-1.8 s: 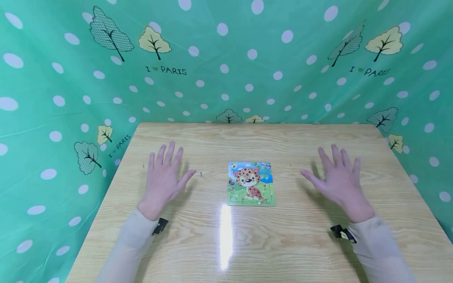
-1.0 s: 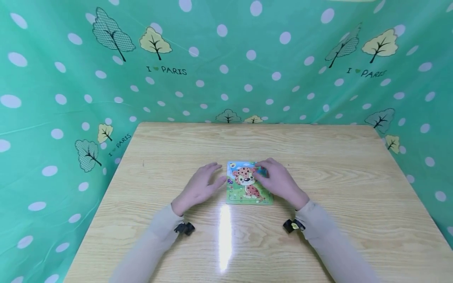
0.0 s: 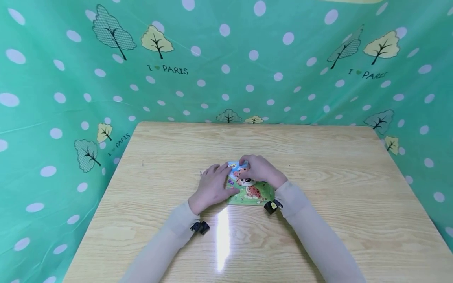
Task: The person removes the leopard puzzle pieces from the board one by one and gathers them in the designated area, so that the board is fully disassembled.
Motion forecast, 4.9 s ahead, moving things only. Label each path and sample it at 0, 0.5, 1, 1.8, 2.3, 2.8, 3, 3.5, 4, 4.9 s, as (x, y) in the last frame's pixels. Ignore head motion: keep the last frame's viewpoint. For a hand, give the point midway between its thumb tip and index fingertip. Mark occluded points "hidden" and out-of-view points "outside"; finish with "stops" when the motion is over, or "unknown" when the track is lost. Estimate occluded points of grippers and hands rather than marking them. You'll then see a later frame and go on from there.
blue sky puzzle piece with sun and leopard ear: (238, 168) (237, 168) (238, 170) (239, 169) (249, 166) (262, 164) (267, 163) (284, 160) (296, 159) (297, 156)
left hand: (233, 179) (233, 179) (233, 179) (234, 181) (239, 186) stops
right hand: (236, 172) (237, 173) (237, 173) (241, 165) (251, 160) (265, 157) (271, 156) (289, 154) (300, 152) (303, 150)

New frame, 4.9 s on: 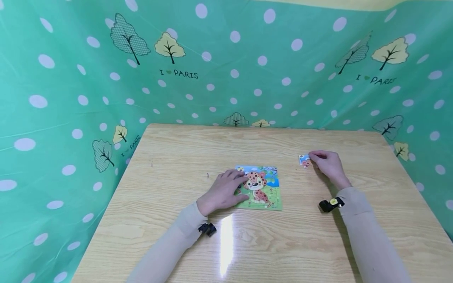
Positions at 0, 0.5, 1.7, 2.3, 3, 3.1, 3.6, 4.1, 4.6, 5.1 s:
right hand: (310, 154) (306, 153) (253, 176) (252, 177) (252, 176) (252, 176) (253, 175) (255, 173) (257, 169) (266, 165)

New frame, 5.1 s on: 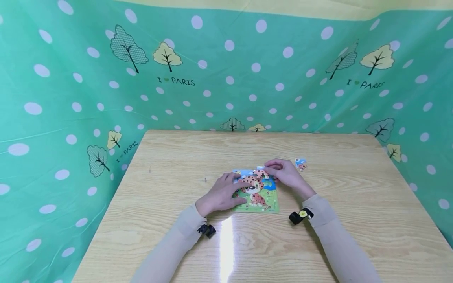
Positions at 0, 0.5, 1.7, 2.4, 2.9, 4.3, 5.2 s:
puzzle piece with spotted leopard forehead: (260, 173) (267, 174) (294, 167) (308, 163) (316, 163) stops
right hand: (263, 168) (269, 168) (297, 162) (313, 158) (321, 157) (318, 158) (283, 167)

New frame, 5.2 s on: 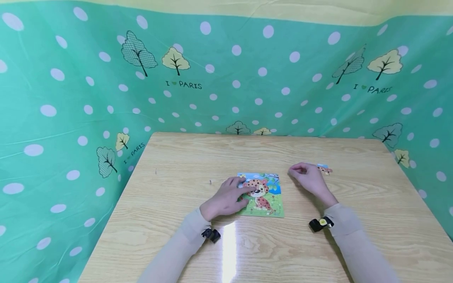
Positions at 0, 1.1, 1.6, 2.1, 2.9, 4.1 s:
blue and green puzzle piece with tree: (273, 182) (271, 179) (269, 177) (270, 178) (274, 182) (281, 174)
right hand: (289, 171) (262, 180) (262, 178) (264, 178) (266, 186) (278, 175)

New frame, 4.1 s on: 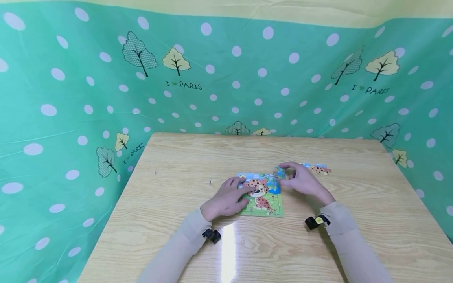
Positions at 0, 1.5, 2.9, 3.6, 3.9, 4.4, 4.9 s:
blue and green puzzle piece with tree: (281, 174) (317, 167) (334, 166) (337, 168) stops
right hand: (277, 175) (314, 168) (335, 168) (339, 170) (338, 171) (338, 171) (324, 169)

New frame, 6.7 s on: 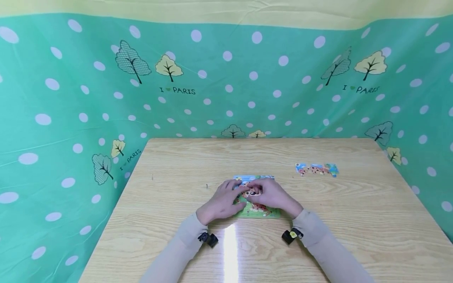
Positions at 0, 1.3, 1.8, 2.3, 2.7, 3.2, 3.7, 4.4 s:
puzzle piece with leopard cheek: hidden (243, 195) (245, 194) (251, 191) (259, 189) (268, 187) (278, 184) (293, 183)
right hand: (243, 194) (243, 198) (246, 193) (252, 187) (259, 184) (268, 182) (278, 181) (297, 177)

